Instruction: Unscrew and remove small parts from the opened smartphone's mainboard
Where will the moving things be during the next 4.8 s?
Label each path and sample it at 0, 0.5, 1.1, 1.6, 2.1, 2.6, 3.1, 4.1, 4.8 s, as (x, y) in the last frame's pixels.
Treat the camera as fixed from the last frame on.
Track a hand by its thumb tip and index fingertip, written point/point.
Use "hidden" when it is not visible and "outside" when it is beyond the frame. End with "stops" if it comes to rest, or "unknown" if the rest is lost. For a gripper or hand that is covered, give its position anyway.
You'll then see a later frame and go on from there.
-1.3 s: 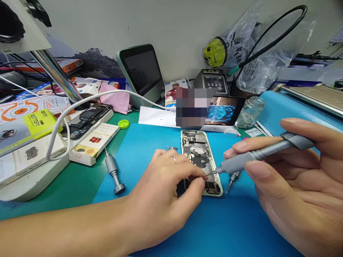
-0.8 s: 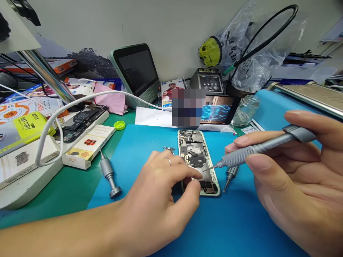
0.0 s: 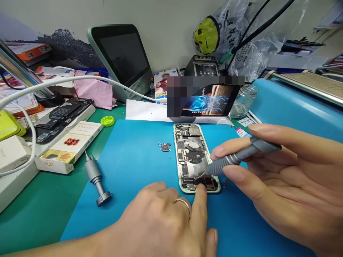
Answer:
gray precision screwdriver: (238, 157) (228, 157) (225, 161) (223, 166) (223, 168) (227, 167) (228, 166) (224, 168) (224, 166)
left hand: (206, 215)/(205, 187) (205, 211)/(201, 183) (207, 212)/(201, 192) (205, 215)/(201, 193) (203, 213)/(201, 192) (211, 215)/(200, 192) (217, 217)/(201, 191) (204, 211)/(203, 189) (201, 212)/(204, 188)
right hand: (224, 164)/(245, 124) (217, 164)/(231, 125) (220, 175)/(234, 133) (222, 173)/(228, 145) (224, 176)/(236, 144) (231, 174)/(238, 147) (231, 175)/(236, 143) (229, 178)/(231, 145) (231, 175)/(232, 144)

